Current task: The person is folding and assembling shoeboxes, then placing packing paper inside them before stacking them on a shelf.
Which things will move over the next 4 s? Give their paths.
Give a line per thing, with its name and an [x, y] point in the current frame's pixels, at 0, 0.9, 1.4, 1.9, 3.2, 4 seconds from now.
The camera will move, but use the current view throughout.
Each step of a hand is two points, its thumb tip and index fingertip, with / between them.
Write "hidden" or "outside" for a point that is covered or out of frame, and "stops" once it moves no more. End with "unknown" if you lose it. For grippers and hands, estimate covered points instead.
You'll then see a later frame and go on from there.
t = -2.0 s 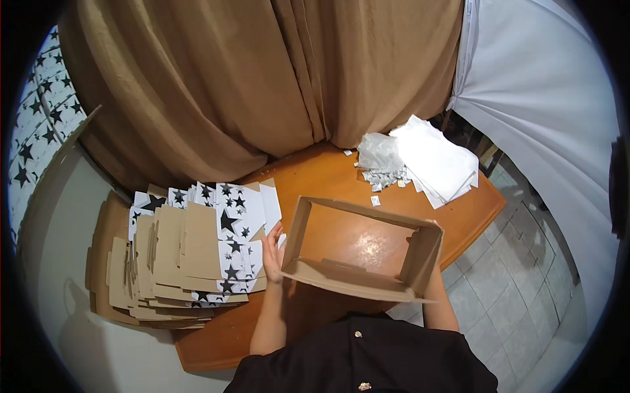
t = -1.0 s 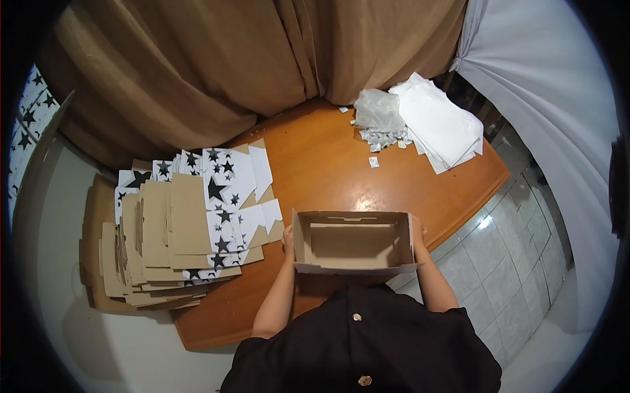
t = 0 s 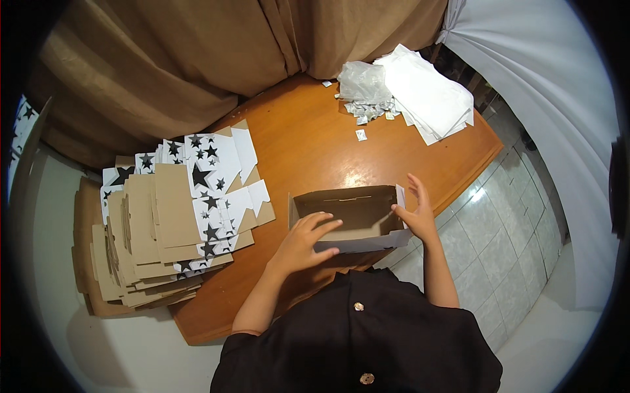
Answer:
star-patterned cardboard shoebox: [348, 219] [343, 213] [346, 215] [347, 216] [350, 190] [359, 191]
left hand: [333, 251]/[338, 224] [322, 212]/[306, 186] [295, 235]/[292, 215] [326, 240]/[315, 221] [256, 191]/[274, 178] [327, 233]/[311, 204]
right hand: [397, 205]/[410, 178] [384, 213]/[384, 199] [388, 207]/[391, 192] [394, 200]/[399, 184] [432, 172]/[422, 182] [415, 213]/[405, 196]

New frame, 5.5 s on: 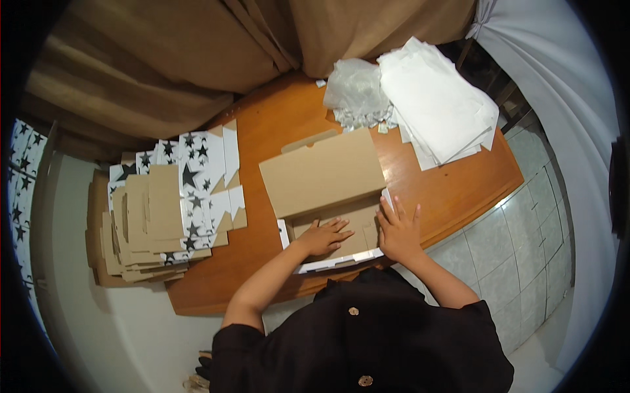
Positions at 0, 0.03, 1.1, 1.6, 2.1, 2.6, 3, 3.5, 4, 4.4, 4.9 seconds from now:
star-patterned cardboard shoebox: [330, 208] [329, 208] [331, 175] stops
white packing paper sheet: [439, 101] [439, 101] [444, 100] [459, 150] [475, 253] [348, 214] [338, 199] [349, 200] [344, 198] [339, 198] [348, 199]
left hand: [341, 246]/[351, 232] [341, 243]/[349, 230] [312, 240]/[311, 236] [368, 216]/[362, 197] [436, 210]/[439, 194] [301, 186]/[299, 180] [330, 185]/[327, 166] [360, 215]/[374, 203] [355, 217]/[363, 208] [337, 233]/[336, 230] [338, 205]/[343, 187]
right hand: [384, 229]/[382, 211] [385, 229]/[383, 212] [447, 156]/[449, 162] [489, 185]/[489, 180] [536, 264]/[537, 250] [399, 217]/[401, 214] [378, 195]/[383, 196] [391, 183]/[392, 180] [393, 140]/[394, 133] [394, 146]/[393, 142] [407, 175]/[406, 175]

